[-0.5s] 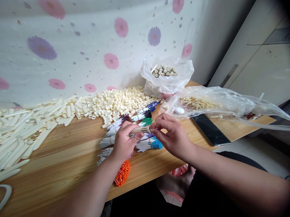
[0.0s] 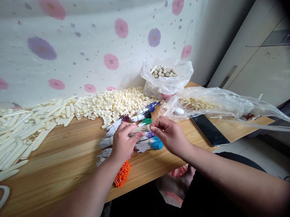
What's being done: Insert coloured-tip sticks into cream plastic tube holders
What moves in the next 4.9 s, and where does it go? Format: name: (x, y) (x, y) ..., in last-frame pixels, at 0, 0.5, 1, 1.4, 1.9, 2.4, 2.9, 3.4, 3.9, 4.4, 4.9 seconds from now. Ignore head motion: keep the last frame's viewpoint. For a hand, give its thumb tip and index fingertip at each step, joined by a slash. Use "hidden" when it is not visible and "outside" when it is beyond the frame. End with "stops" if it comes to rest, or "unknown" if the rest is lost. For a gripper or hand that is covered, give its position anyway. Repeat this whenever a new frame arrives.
cream slotted tube holder: (140, 129) (140, 128) (134, 120) (129, 121) (130, 123) (130, 122) (133, 123) (134, 113) (139, 118) (147, 125) (143, 125)
black-tipped white stick: hidden hidden hidden hidden hidden hidden hidden (146, 111) (153, 125) (160, 124) (175, 117)
left hand: (143, 131)/(139, 130) (144, 131)/(140, 131) (136, 124)/(134, 129) (137, 124)/(135, 126) (138, 125)/(136, 126) (138, 124)/(137, 127) (141, 124)/(140, 123) (143, 116)/(140, 111) (150, 120)/(147, 119) (157, 131)/(155, 136) (151, 126)/(148, 129)
right hand: (151, 127)/(153, 134) (149, 128)/(155, 134) (153, 119)/(150, 121) (148, 114)/(146, 115) (150, 113)/(149, 115) (154, 110)/(152, 112) (152, 110)/(152, 112) (147, 111)/(149, 110) (159, 115)/(160, 116) (165, 128)/(160, 124) (193, 114)/(191, 118)

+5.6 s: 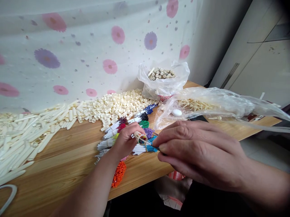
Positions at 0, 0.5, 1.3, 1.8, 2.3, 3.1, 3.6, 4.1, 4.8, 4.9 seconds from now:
cream slotted tube holder: (140, 137) (142, 138) (143, 129) (143, 126) (143, 126) (140, 133) (141, 136) (142, 140) stops
black-tipped white stick: (150, 144) (148, 141) (148, 128) (147, 126) (147, 125) hidden hidden hidden hidden hidden
metal tweezers: (164, 139) (164, 139) (164, 139) (164, 139) (164, 139) (170, 135) (198, 130) (181, 138) (188, 139) (185, 140)
left hand: (148, 136)/(145, 141) (147, 135)/(146, 142) (146, 131)/(144, 131) (144, 129)/(140, 130) (144, 128)/(140, 134) (136, 134)/(143, 145) (138, 136)/(145, 145) (141, 137)/(144, 148) (144, 139)/(146, 146) (144, 139)/(147, 146)
right hand: (160, 159)/(159, 162) (158, 146)/(151, 151) (155, 127)/(152, 131) (153, 125)/(151, 128) (152, 124)/(152, 129) (173, 135)/(165, 138) (190, 137)/(192, 136) (168, 143)/(171, 148) (177, 141)/(177, 150) (176, 144)/(176, 154)

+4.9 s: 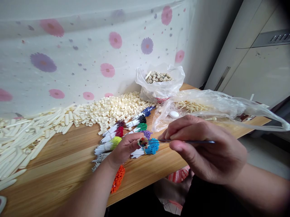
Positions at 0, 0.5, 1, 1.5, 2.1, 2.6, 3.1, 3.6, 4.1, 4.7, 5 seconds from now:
cream slotted tube holder: (142, 143) (144, 144) (144, 146) (145, 144) (143, 145) (144, 144) (135, 141) (131, 137) (131, 135) (131, 130) (136, 135)
metal tweezers: (181, 141) (186, 139) (182, 143) (178, 145) (181, 145) (197, 129) (179, 136) (167, 140) stops
dark blue-tipped white stick: hidden hidden hidden hidden hidden hidden hidden hidden (148, 110) (150, 140) (145, 141)
left hand: (142, 142)/(145, 149) (143, 143)/(144, 150) (144, 145)/(146, 152) (143, 144)/(147, 149) (143, 144)/(146, 151) (142, 144)/(146, 150) (145, 147)/(139, 149) (142, 139)/(136, 145) (142, 138)/(137, 145) (145, 134)/(144, 137) (148, 141)/(147, 144)
right hand: (172, 145)/(173, 154) (172, 144)/(177, 151) (170, 145)/(174, 151) (167, 148)/(169, 158) (171, 148)/(174, 158) (183, 130)/(189, 136) (167, 143)/(170, 147) (150, 110)/(150, 107) (153, 111)/(152, 108) (157, 131)/(156, 134) (151, 138)/(148, 138)

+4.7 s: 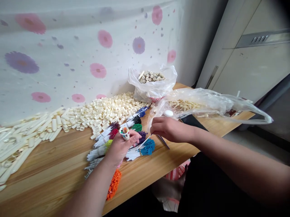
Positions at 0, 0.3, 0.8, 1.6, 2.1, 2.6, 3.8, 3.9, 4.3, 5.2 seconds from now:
cream slotted tube holder: (125, 133) (131, 138) (127, 139) (130, 143) (131, 142) (133, 143) (135, 137) (135, 137) (136, 135) (130, 128)
dark blue-tipped white stick: (145, 142) (140, 144) (143, 133) (159, 151) (141, 152) (139, 153) (139, 138) (139, 137) (140, 135) hidden
left hand: (139, 137)/(139, 139) (143, 143)/(142, 146) (141, 139)/(139, 142) (137, 137)/(137, 141) (137, 139)/(138, 145) (138, 139)/(138, 145) (139, 136)/(137, 137) (139, 136)/(137, 136) (134, 137)/(138, 134) (128, 131)/(131, 132)
right hand: (152, 132)/(150, 136) (145, 139)/(143, 140) (146, 134)/(144, 135) (175, 158)/(167, 164) (151, 168)/(146, 171) (150, 168)/(146, 170) (144, 137)/(142, 139) (144, 136)/(142, 138) (143, 134)/(143, 138) (175, 106)/(171, 106)

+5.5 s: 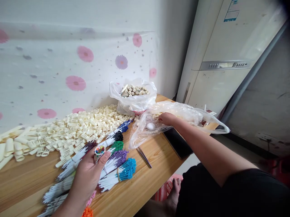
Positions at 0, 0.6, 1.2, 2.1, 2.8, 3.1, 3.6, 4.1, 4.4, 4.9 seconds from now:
cream slotted tube holder: (99, 151) (100, 154) (103, 153) (89, 162) (89, 160) (92, 160) (74, 161) (75, 174) (78, 169) (80, 168)
cream cap with thin stem: hidden hidden hidden (102, 149) (109, 147) (107, 157) (103, 158) (105, 159) (106, 157) (109, 156)
left hand: (108, 151)/(106, 156) (109, 152)/(106, 159) (111, 153)/(107, 159) (115, 157)/(113, 153) (112, 157)/(114, 155) (117, 161)/(115, 157) (104, 160)/(102, 155) (108, 161)/(105, 158) (108, 158)/(106, 156) (110, 158)/(108, 156)

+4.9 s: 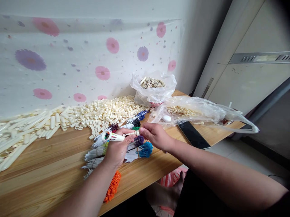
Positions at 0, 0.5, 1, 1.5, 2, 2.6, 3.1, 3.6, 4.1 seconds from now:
cream slotted tube holder: (113, 137) (113, 137) (114, 136) (119, 141) (129, 139) (131, 140) (133, 142) (140, 134) (145, 129)
cream cap with thin stem: (134, 133) (134, 133) (133, 133) (135, 133) (138, 131) (139, 142) (135, 143) (146, 125) (149, 122)
left hand: (135, 134)/(133, 133) (135, 134)/(132, 134) (135, 134)/(133, 134) (136, 134)/(136, 132) (136, 135)/(136, 136) (132, 139)/(136, 140) (133, 139)/(135, 143) (143, 140)/(141, 140) (147, 137)/(145, 144)
right hand: (139, 130)/(144, 136) (140, 132)/(144, 137) (140, 133)/(142, 136) (140, 129)/(144, 133) (142, 127)/(145, 130) (146, 144)/(146, 145) (141, 140)/(142, 146) (147, 123)/(148, 126) (146, 134)/(147, 122)

